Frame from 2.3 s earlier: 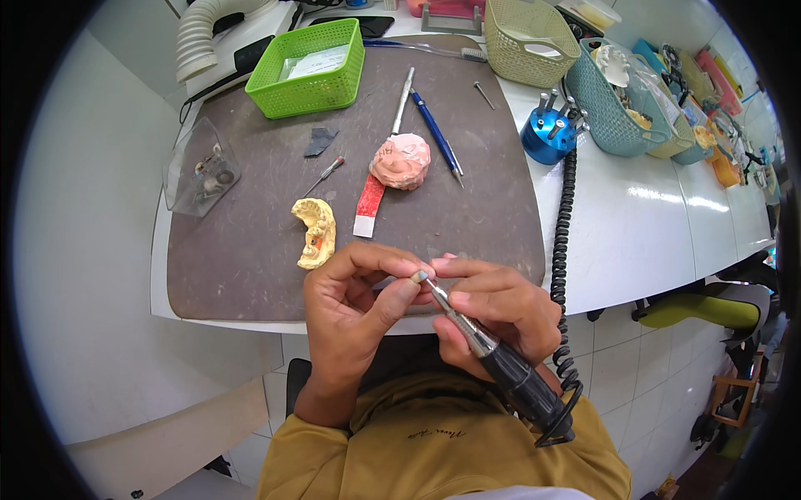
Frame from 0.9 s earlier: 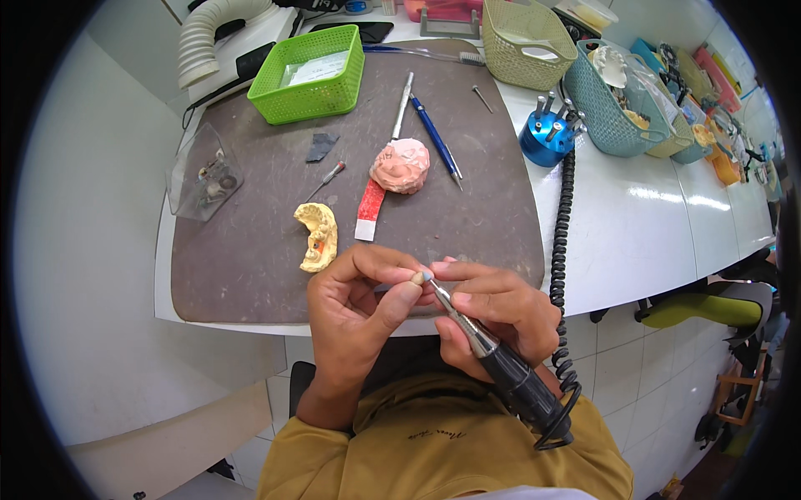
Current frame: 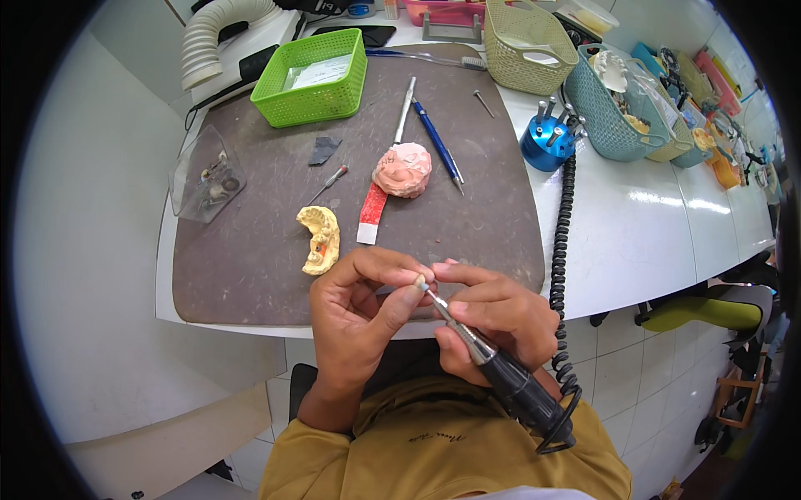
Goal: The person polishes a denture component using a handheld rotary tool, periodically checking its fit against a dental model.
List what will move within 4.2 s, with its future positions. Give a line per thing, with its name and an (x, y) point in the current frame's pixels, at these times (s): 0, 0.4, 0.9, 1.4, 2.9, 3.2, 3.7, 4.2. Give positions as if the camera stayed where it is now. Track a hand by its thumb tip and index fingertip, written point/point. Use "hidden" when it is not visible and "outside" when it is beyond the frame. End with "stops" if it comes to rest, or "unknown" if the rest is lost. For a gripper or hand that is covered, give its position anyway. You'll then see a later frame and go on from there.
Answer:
black and silver rotary handpiece: (501, 369) (498, 367) (500, 367) (502, 365) (463, 97) (473, 98) stops
small tooth-shaped denture component: (419, 281) (419, 283) (419, 282) (418, 281) (409, 257) (406, 248) hidden hidden
left hand: (417, 289)/(408, 280) (418, 289)/(404, 280) (418, 291)/(407, 278) (418, 291)/(404, 275) (410, 261)/(402, 252) (398, 248)/(370, 217) (395, 240)/(390, 212) (326, 269)/(311, 247)
right hand: (435, 322)/(459, 301) (433, 320)/(456, 299) (437, 320)/(460, 299) (436, 319)/(459, 298) (467, 112)/(480, 97) (429, 256)/(404, 238) (438, 217)/(436, 206) (429, 235)/(426, 225)

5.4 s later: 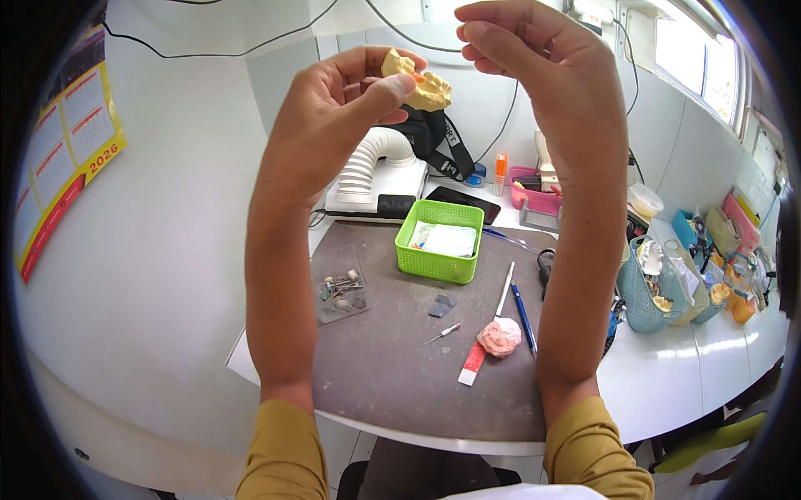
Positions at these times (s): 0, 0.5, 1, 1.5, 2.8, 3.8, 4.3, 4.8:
small tooth-shaped denture component: (464, 34) (407, 108) (383, 127) (388, 133) (397, 134) stops
yellow dental arch model: (418, 85) (373, 151) (380, 142) (387, 147) stops
left hand: (406, 81)/(415, 75) (359, 162)/(371, 134) (369, 148)/(374, 116) (376, 151)/(382, 119) (383, 151)/(385, 119) stops
right hand: (471, 31)/(466, 27) (416, 109)/(412, 94) (399, 126)/(397, 117) (393, 134)/(398, 128) (408, 131)/(401, 131) (399, 137)/(405, 142) stops

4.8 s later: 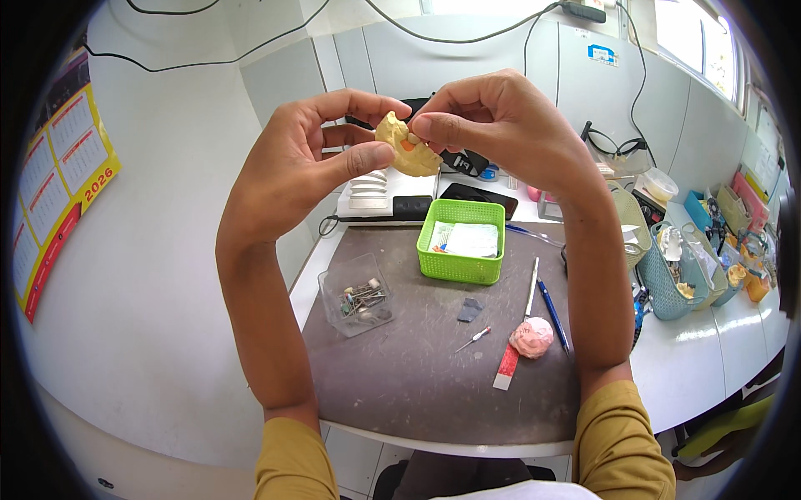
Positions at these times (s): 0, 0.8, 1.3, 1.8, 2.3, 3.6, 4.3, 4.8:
small tooth-shaped denture component: (413, 137) (413, 140) (412, 139) (403, 121) (398, 134) (396, 140) (399, 141) (403, 138)
yellow dental arch model: (408, 147) (409, 150) (407, 150) (396, 130) (402, 147) (414, 150) (418, 150) (407, 150)
left hand: (402, 158)/(397, 116) (403, 156)/(397, 118) (400, 157)/(397, 117) (392, 141)/(385, 111) (395, 171)/(386, 123) (396, 136)/(392, 135) (396, 142)/(391, 143) (388, 180)/(385, 132)
right hand: (421, 128)/(423, 133) (427, 132)/(430, 139) (421, 137)/(427, 141) (411, 141)/(414, 117) (418, 170)/(423, 128) unknown

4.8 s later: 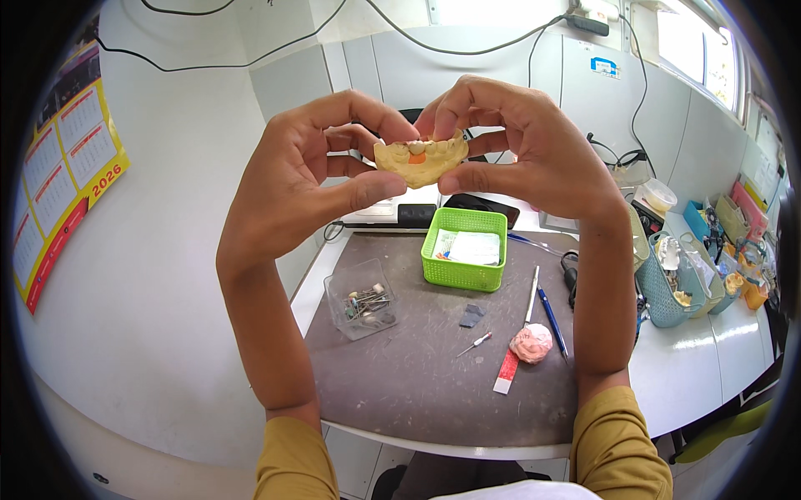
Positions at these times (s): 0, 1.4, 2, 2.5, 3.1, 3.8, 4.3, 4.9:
small tooth-shaped denture component: (417, 149) (407, 153) (404, 141) (468, 234) (470, 285) stops
yellow dental arch model: (421, 160) (421, 168) (416, 153) (477, 242) (477, 293) (474, 302) stops
left hand: (402, 188)/(399, 142) (397, 186)/(388, 141) (395, 178)/(396, 130) (480, 266)/(467, 223) (480, 323)/(464, 276) (480, 332)/(462, 281) (478, 332)/(460, 284) (479, 328)/(459, 278)
right hand: (441, 191)/(449, 140) (438, 190)/(449, 148) (437, 184)/(447, 141) (490, 258)/(497, 219) (497, 306)/(497, 270) (494, 314)/(496, 281) stops

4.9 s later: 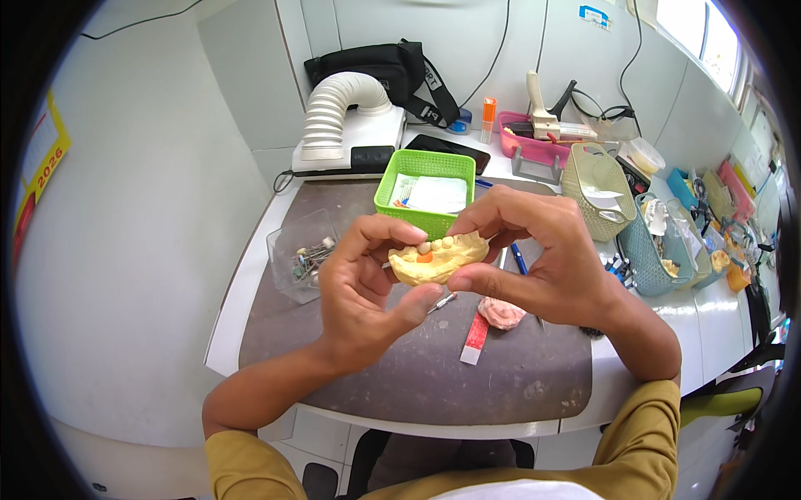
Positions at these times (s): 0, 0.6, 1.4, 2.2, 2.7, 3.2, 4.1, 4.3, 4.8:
black and silver rotary handpiece: (559, 238) (559, 238) (559, 238) (559, 238) (559, 238) (559, 238) (560, 258) (559, 256) (552, 264)
small tooth-shaped denture component: (424, 247) (424, 245) (432, 250) (419, 257) (416, 254) (353, 277) (407, 346) stops
yellow dental arch model: (438, 260) (433, 257) (439, 250) (442, 253) (435, 260) (467, 259) stops
left hand: (439, 294)/(413, 231) (438, 296)/(412, 231) (435, 291)/(408, 228) (418, 273)/(420, 244) (414, 264)/(411, 238) (353, 286)/(346, 264) (399, 351)/(402, 336) (397, 351)/(402, 336) (394, 356)/(404, 341)
right hand: (454, 284)/(464, 236) (454, 280)/(460, 228) (457, 272)/(470, 233) (454, 275)/(463, 240) (456, 282)/(456, 234) (479, 262)/(475, 242) (562, 262)/(584, 257) (560, 267)/(583, 260) (555, 272)/(579, 255)

